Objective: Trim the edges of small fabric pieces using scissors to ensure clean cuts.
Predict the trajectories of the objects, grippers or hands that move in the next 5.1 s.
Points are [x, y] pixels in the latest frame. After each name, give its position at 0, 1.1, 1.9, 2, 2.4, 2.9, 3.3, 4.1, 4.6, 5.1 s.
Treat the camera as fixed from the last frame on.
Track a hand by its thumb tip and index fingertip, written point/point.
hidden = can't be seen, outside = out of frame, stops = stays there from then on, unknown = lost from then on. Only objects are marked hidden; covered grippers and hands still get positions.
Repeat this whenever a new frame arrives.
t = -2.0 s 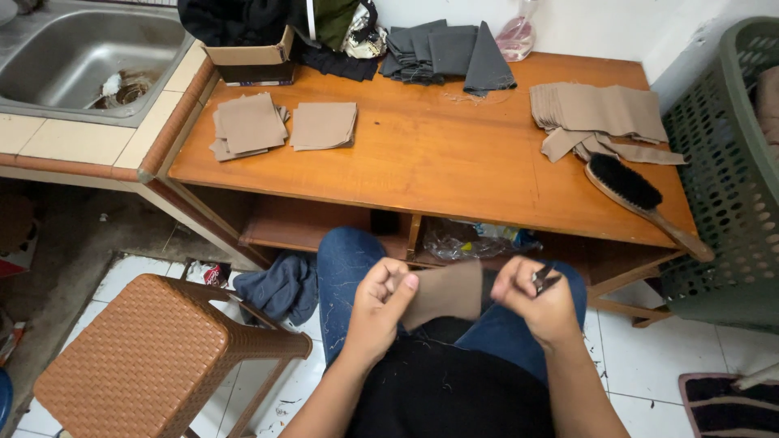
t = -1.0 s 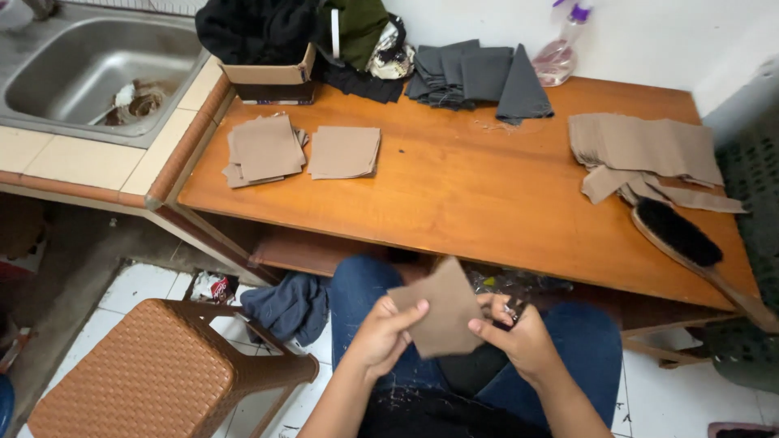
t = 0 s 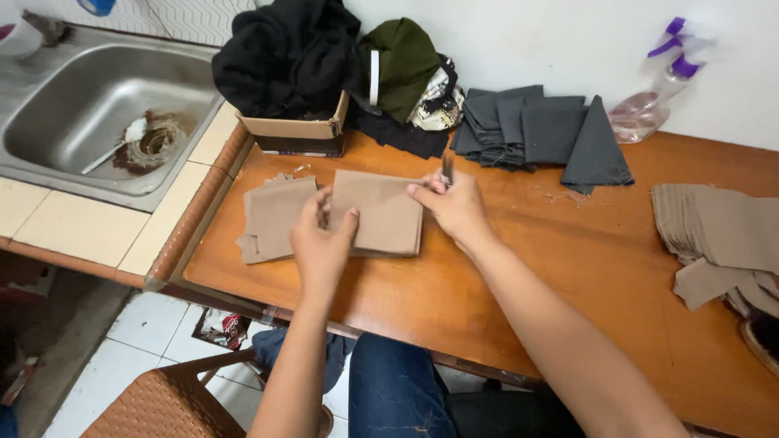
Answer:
black thread snips: [447, 169] [448, 216] [439, 200] [444, 195] [439, 196] [436, 210] [436, 205] [451, 185] [439, 191] [438, 197]
folded tan fabric square: [377, 212] [374, 226] [375, 226] [374, 226] [375, 225] [382, 224] [383, 225] [372, 213] [348, 207] [367, 220]
left hand: [358, 213]/[329, 191] [391, 244]/[393, 212] [346, 226]/[332, 204] [344, 226]/[333, 205] [328, 222]/[329, 207] [330, 221]/[342, 212] [334, 223]/[348, 219] [338, 226]/[332, 226] [326, 228]/[293, 201] [332, 221]/[329, 199]
right hand: [410, 190]/[441, 198] [425, 241]/[446, 234] [413, 206]/[432, 218] [415, 201]/[436, 215] [412, 201]/[436, 214] [409, 195]/[431, 217] [413, 204]/[434, 215] [403, 188]/[437, 200] [404, 195]/[427, 209] [398, 218]/[433, 217]

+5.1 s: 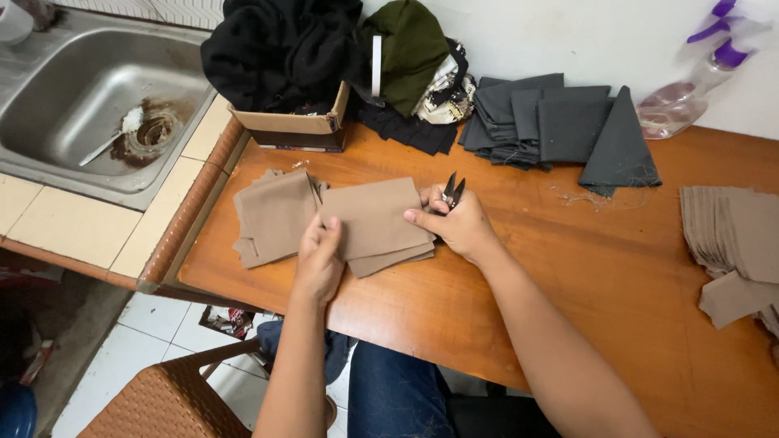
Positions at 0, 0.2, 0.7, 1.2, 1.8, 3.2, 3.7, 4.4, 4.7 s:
black thread snips: [452, 193] [451, 194] [466, 190] [484, 193] [445, 205] [443, 205] [445, 204] [453, 197] [457, 193]
folded tan fabric square: [374, 218] [376, 216] [392, 237] [397, 234] [385, 261] [391, 245] [393, 245] [394, 216] [393, 217]
left hand: [335, 218]/[332, 193] [347, 227]/[338, 204] [358, 230]/[372, 223] [343, 222]/[365, 220] [352, 224]/[373, 213] [372, 233]/[376, 215] [366, 232]/[369, 223] [388, 241]/[378, 201] [417, 266]/[407, 216]
right hand: [407, 216]/[446, 216] [414, 219]/[446, 216] [415, 194]/[453, 207] [428, 201]/[472, 212] [403, 224]/[442, 226] [400, 212]/[440, 222] [406, 220]/[445, 222] [423, 210]/[449, 213] [434, 211]/[458, 214]

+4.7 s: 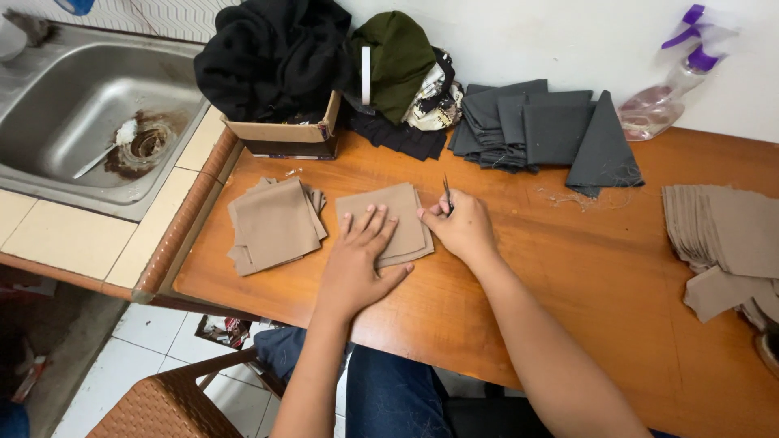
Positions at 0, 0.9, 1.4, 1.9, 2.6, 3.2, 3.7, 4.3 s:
black thread snips: [447, 196] [524, 191] [570, 200] [587, 300] [770, 260] [775, 264] [778, 257] [776, 254]
left hand: [410, 268]/[399, 219] [415, 285]/[405, 223] [393, 263]/[405, 223] [411, 270]/[406, 226] stops
right hand: [425, 214]/[449, 216] [500, 169]/[524, 188] [548, 171]/[560, 197] [583, 294]/[590, 288] [769, 271]/[762, 271] [751, 256]/[758, 264] [768, 263]/[764, 262] [765, 258]/[770, 254]

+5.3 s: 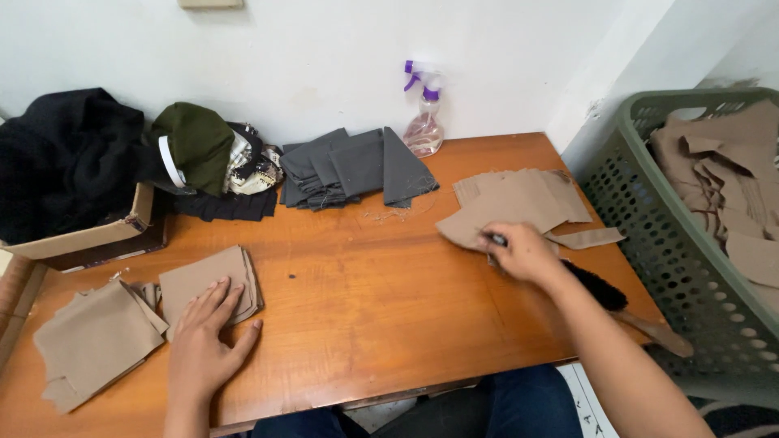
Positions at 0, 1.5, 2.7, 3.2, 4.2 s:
black thread snips: [494, 238] [463, 295] [453, 322] [629, 191] [490, 411]
tan fabric rectangle: [493, 223] [458, 264] [439, 293] [397, 302] [377, 338]
tan fabric rectangle: [502, 214] [461, 259] [443, 285] [546, 198] [521, 217]
left hand: [257, 324]/[241, 287] [385, 340]/[386, 322] [422, 331]/[421, 328] [337, 350]/[339, 333] [397, 334]/[378, 295]
right hand: [477, 242]/[477, 237] [442, 295]/[444, 302] [433, 325]/[439, 333] [608, 189]/[629, 186] [497, 410]/[462, 380]

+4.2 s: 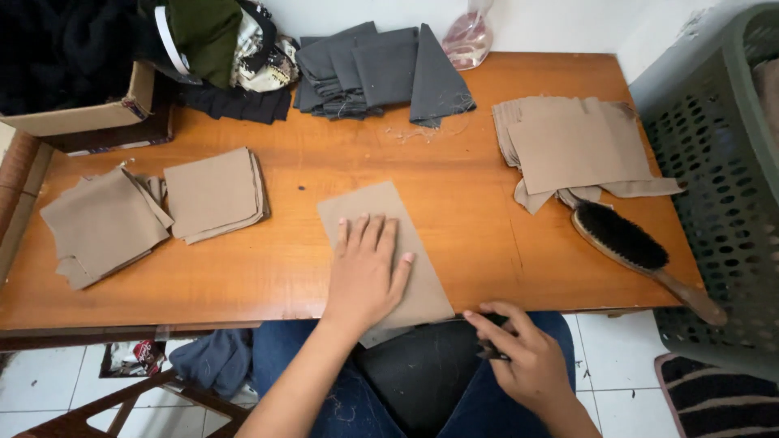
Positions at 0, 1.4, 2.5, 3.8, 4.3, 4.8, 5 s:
black thread snips: [493, 347] [450, 321] [433, 322] [409, 282] [478, 314] [421, 326] [421, 336]
tan fabric rectangle: [385, 259] [370, 225] [356, 226] [335, 227] [367, 242] stops
left hand: [406, 258]/[391, 215] [405, 256]/[397, 214] [395, 254]/[384, 213] [382, 256]/[363, 214] [399, 284]/[399, 234] stops
right hand: [501, 346]/[469, 313] [436, 311]/[429, 287] [420, 311]/[415, 284] [425, 288]/[411, 283] [462, 306]/[454, 299] [417, 316]/[405, 306] [432, 321]/[408, 321]

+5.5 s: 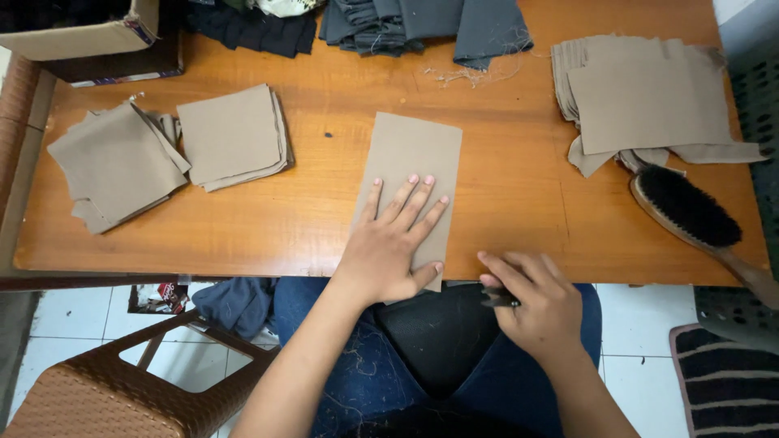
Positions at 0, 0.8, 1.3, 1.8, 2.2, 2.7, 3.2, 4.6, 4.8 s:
black thread snips: [499, 297] [486, 285] [481, 286] [484, 280] [476, 286] [479, 292] [485, 298] [434, 238] [445, 246]
tan fabric rectangle: [407, 201] [413, 202] [408, 197] [401, 192] [400, 191] [400, 190] [376, 179] [347, 164] [347, 165]
left hand: [443, 268]/[446, 198] [445, 273]/[450, 202] [446, 261]/[448, 194] [438, 247]/[441, 186] [436, 247]/[440, 185] [436, 248]/[438, 186] [426, 222]/[412, 166] [400, 205]/[376, 151] [401, 205]/[376, 151]
right hand: [485, 277]/[484, 260] [480, 269]/[460, 248] [464, 277]/[454, 247] [466, 270]/[454, 238] [461, 274]/[445, 247] [459, 282]/[442, 253] [466, 281]/[449, 260] [444, 237]/[433, 230] [449, 240]/[442, 245]

